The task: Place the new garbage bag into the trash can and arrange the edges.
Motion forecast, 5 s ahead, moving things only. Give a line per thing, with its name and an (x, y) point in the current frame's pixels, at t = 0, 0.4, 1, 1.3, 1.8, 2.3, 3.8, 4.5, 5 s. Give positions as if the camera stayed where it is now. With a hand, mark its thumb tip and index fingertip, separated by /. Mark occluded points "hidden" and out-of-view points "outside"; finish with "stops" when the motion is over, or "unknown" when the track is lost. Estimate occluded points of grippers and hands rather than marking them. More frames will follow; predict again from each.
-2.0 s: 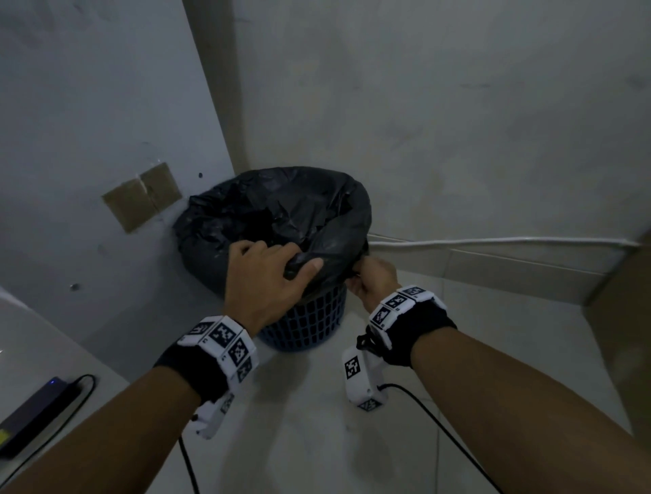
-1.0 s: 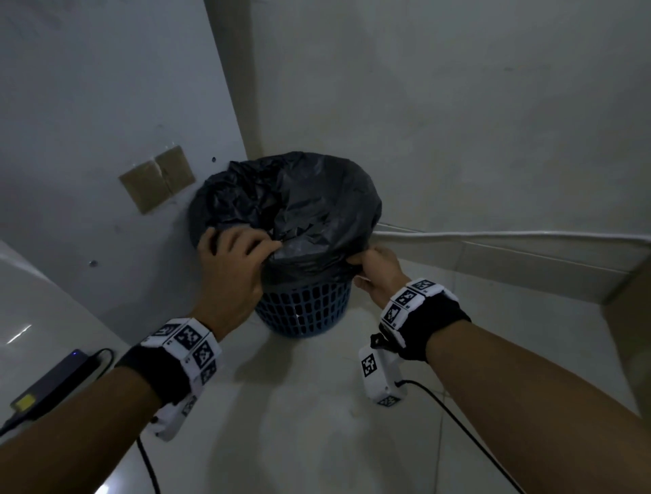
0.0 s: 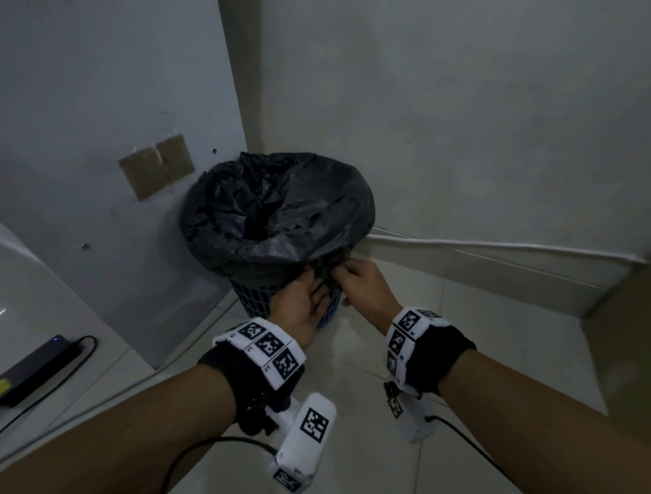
blue mesh trash can: (275, 295) (275, 295) (275, 295) (275, 295) (275, 295) (275, 295) (275, 295) (275, 295) (292, 301)
left hand: (314, 268)/(321, 267) (320, 275)/(331, 273) (333, 281)/(336, 285) (353, 269)/(343, 288) (334, 263)/(326, 276) (334, 268)/(336, 260) (304, 265)/(328, 228) (306, 271)/(318, 227) (314, 252)/(291, 241)
right hand: (332, 266)/(336, 285) (336, 278)/(339, 270) (344, 271)/(341, 272) (346, 271)/(338, 263) (338, 274)/(345, 283) (342, 288)/(348, 287) (337, 263)/(336, 272) (333, 260)/(332, 264) (360, 276)/(351, 277)

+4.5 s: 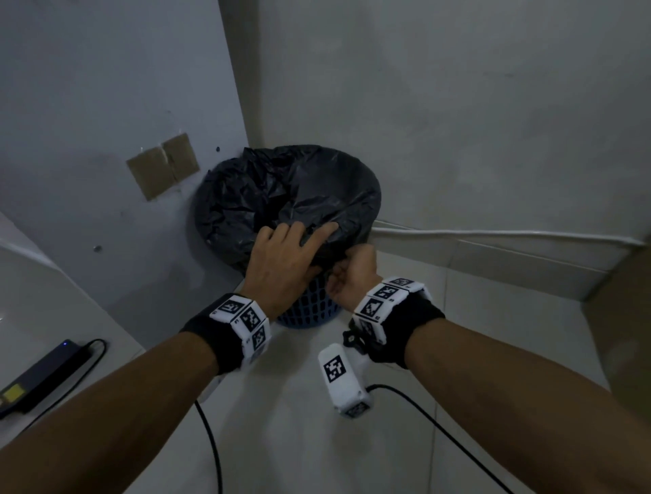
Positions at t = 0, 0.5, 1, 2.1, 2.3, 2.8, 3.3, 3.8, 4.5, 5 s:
black garbage bag: (289, 206) (297, 204) (302, 210) (290, 211) stops
blue mesh trash can: (310, 300) (314, 290) (313, 298) (338, 296) (335, 303) stops
left hand: (316, 265)/(327, 221) (326, 245)/(301, 236) (254, 225)/(249, 232) (303, 268)/(288, 261) (316, 297)/(304, 316) (290, 282)/(300, 284) (320, 275)/(328, 276) (323, 271)/(325, 274) (322, 269)/(325, 274) (325, 279)/(316, 294)
right hand: (343, 252)/(343, 257) (370, 267)/(361, 269) (390, 208)/(382, 220) (347, 261)/(341, 255) (359, 264)/(356, 258) (353, 269)/(348, 269) (338, 266)/(341, 268) (338, 262)/(341, 257) (327, 266)/(335, 266) (333, 261)/(327, 255)

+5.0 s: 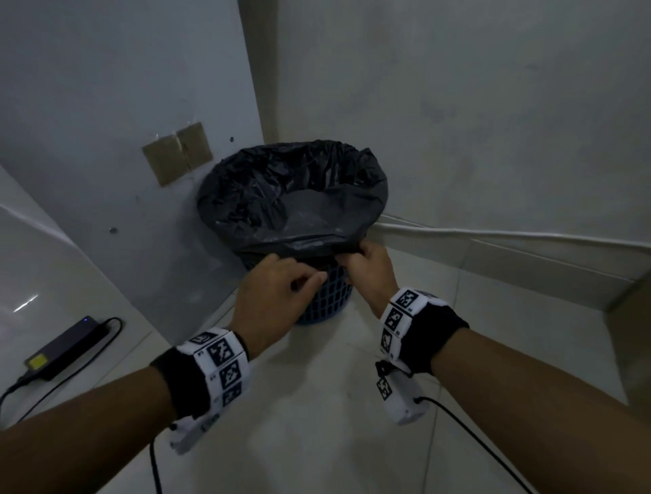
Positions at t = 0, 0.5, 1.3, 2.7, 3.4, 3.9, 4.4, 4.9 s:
black garbage bag: (293, 204) (294, 200) (294, 199) (294, 195) (295, 194) (306, 194) stops
blue mesh trash can: (320, 293) (320, 293) (320, 293) (320, 293) (320, 293) (318, 280) stops
left hand: (325, 269)/(317, 285) (314, 259)/(337, 219) (310, 253)/(336, 212) (326, 253)/(338, 210) (324, 253)/(338, 208) (313, 239)/(308, 229) (280, 234)/(286, 230) (289, 236)/(285, 237)
right hand: (337, 253)/(332, 247) (347, 249)/(349, 237) (341, 254)/(350, 251) (339, 249)/(337, 251) (353, 218)/(326, 231) (391, 240)/(364, 250) (382, 196)/(368, 221) (378, 204)/(375, 221)

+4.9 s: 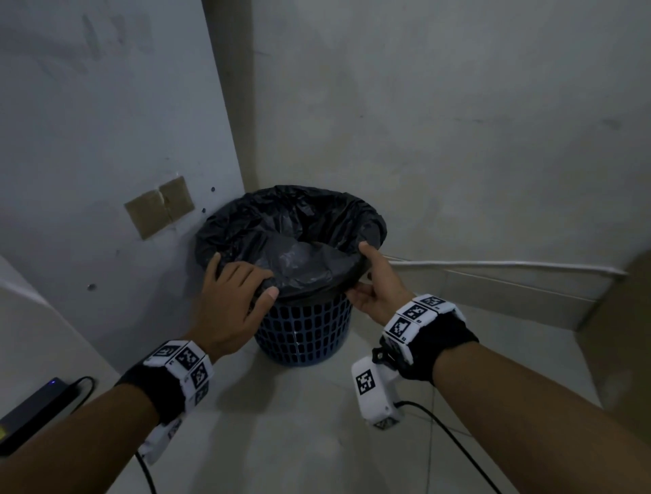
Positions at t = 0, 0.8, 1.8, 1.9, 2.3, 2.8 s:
left hand: (272, 283)/(268, 283) (252, 283)/(249, 283) (246, 269)/(248, 279) (239, 255)/(231, 272) (282, 239)/(271, 215) (289, 255)/(277, 258)
right hand: (355, 246)/(353, 263) (341, 253)/(341, 264) (374, 234)/(371, 255) (373, 224)/(376, 241) (308, 225)/(312, 220) (314, 235)/(307, 228)

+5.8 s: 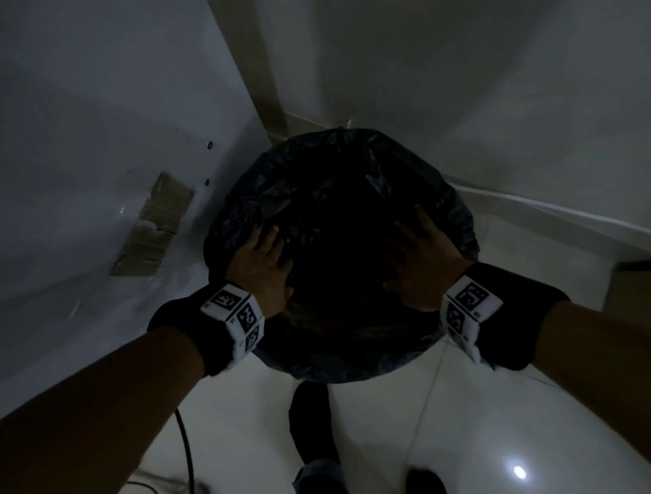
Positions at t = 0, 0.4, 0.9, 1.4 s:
black garbage bag: (341, 255) (345, 257) (357, 229) (350, 188)
blue mesh trash can: hidden hidden (359, 241) (351, 205)
left hand: (291, 289)/(289, 256) (281, 277)/(283, 244) (262, 238)/(251, 259) (246, 231)/(232, 240)
right hand: (391, 267)/(397, 237) (417, 261)/(413, 215) (423, 258)/(461, 238) (412, 266)/(455, 227)

